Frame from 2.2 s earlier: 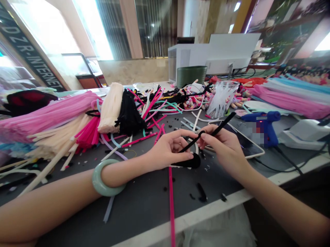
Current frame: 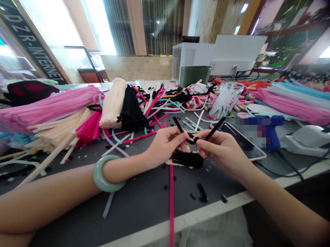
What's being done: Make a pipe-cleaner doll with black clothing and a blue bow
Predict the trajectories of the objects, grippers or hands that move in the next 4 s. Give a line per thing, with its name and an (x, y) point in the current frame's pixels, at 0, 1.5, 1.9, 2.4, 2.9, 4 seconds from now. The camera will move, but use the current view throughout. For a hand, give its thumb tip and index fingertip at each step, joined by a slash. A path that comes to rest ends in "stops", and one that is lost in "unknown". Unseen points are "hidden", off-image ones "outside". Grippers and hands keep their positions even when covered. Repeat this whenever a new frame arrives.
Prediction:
left hand: (191, 134)/(189, 141) (197, 149)/(191, 142) (198, 148)/(193, 145) (198, 152)/(194, 150) (199, 149)/(192, 148) (195, 144)/(190, 145)
right hand: (196, 142)/(196, 140) (199, 143)/(199, 145) (198, 142)/(197, 143) (196, 146)/(197, 149) stops

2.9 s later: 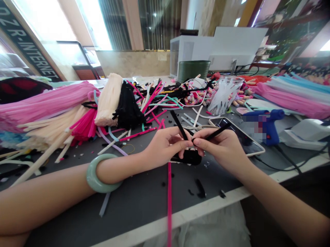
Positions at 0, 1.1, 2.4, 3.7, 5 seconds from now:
small doll piece wrapped with black pipe cleaner: (192, 141) (192, 137) (190, 135) (187, 134) (192, 141)
left hand: (196, 145)/(190, 144) (193, 139)/(188, 141) (192, 138)/(183, 134) (187, 133)/(185, 141) (195, 141)/(189, 146)
right hand: (193, 143)/(194, 143) (195, 139)/(196, 144) (196, 138)/(200, 134) (195, 139)/(190, 138) (197, 136)/(197, 136)

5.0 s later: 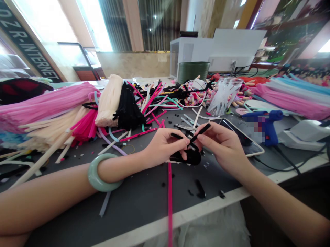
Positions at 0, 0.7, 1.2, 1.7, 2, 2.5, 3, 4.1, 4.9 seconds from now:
small doll piece wrapped with black pipe cleaner: (191, 141) (191, 141) (194, 139) (195, 138) (194, 138) (191, 130) (192, 132) (187, 131) (187, 130)
blue hot glue gun: (268, 122) (268, 122) (268, 122) (268, 122) (268, 122) (268, 122) (268, 122) (232, 145) (225, 145)
left hand: (195, 142)/(189, 146) (195, 142)/(187, 141) (194, 148)/(188, 138) (194, 147)/(191, 138) (194, 143)/(189, 137) (191, 136)/(183, 131) (193, 139)/(183, 133) (190, 135)/(179, 131) (190, 135)/(179, 132)
right hand: (197, 137)/(196, 136) (193, 149)/(201, 142) (195, 145)/(205, 139) (196, 143)/(202, 128) (195, 143)/(194, 137) (231, 131)/(234, 121) (253, 130)/(266, 137) (220, 160)/(216, 150) (217, 160)/(213, 152)

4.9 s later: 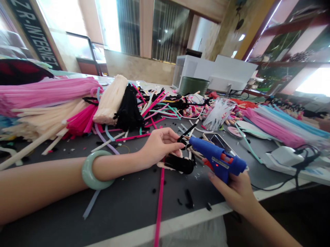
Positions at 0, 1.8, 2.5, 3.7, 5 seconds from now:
blue hot glue gun: (218, 158) (248, 145) stops
left hand: (186, 145)/(177, 140) (184, 140)/(176, 137) (182, 137)/(178, 136) (186, 143)/(181, 142) (187, 146)/(183, 144)
right hand: (208, 173)/(205, 165) (243, 148)/(258, 153) (189, 140)/(188, 147) (192, 143)/(190, 140) (192, 144)/(188, 143)

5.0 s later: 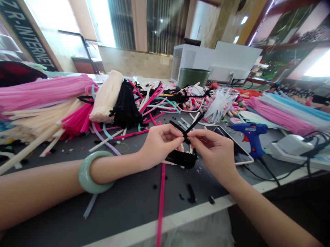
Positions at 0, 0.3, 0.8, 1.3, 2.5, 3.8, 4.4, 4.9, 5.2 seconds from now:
left hand: (186, 140)/(182, 138) (187, 141)/(182, 139) (186, 143)/(182, 141) (186, 145)/(183, 142) (189, 142)/(187, 141) (182, 135)/(179, 138) (182, 133)/(178, 139) (183, 135)/(179, 137) (182, 131)/(177, 141)
right hand: (192, 138)/(187, 137) (190, 138)/(197, 133) (188, 140)/(188, 138) (188, 141)/(190, 142) (188, 143)/(187, 141) (188, 142)/(187, 140) (190, 140)/(190, 136) stops

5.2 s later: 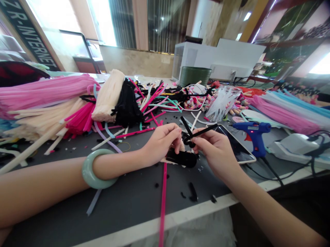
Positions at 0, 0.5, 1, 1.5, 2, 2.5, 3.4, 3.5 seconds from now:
left hand: (184, 129)/(179, 140) (188, 134)/(184, 137) (189, 137)/(184, 138) (188, 138)/(183, 138) (187, 133)/(181, 138) (188, 134)/(184, 138) (184, 128)/(182, 133) (185, 129)/(181, 131)

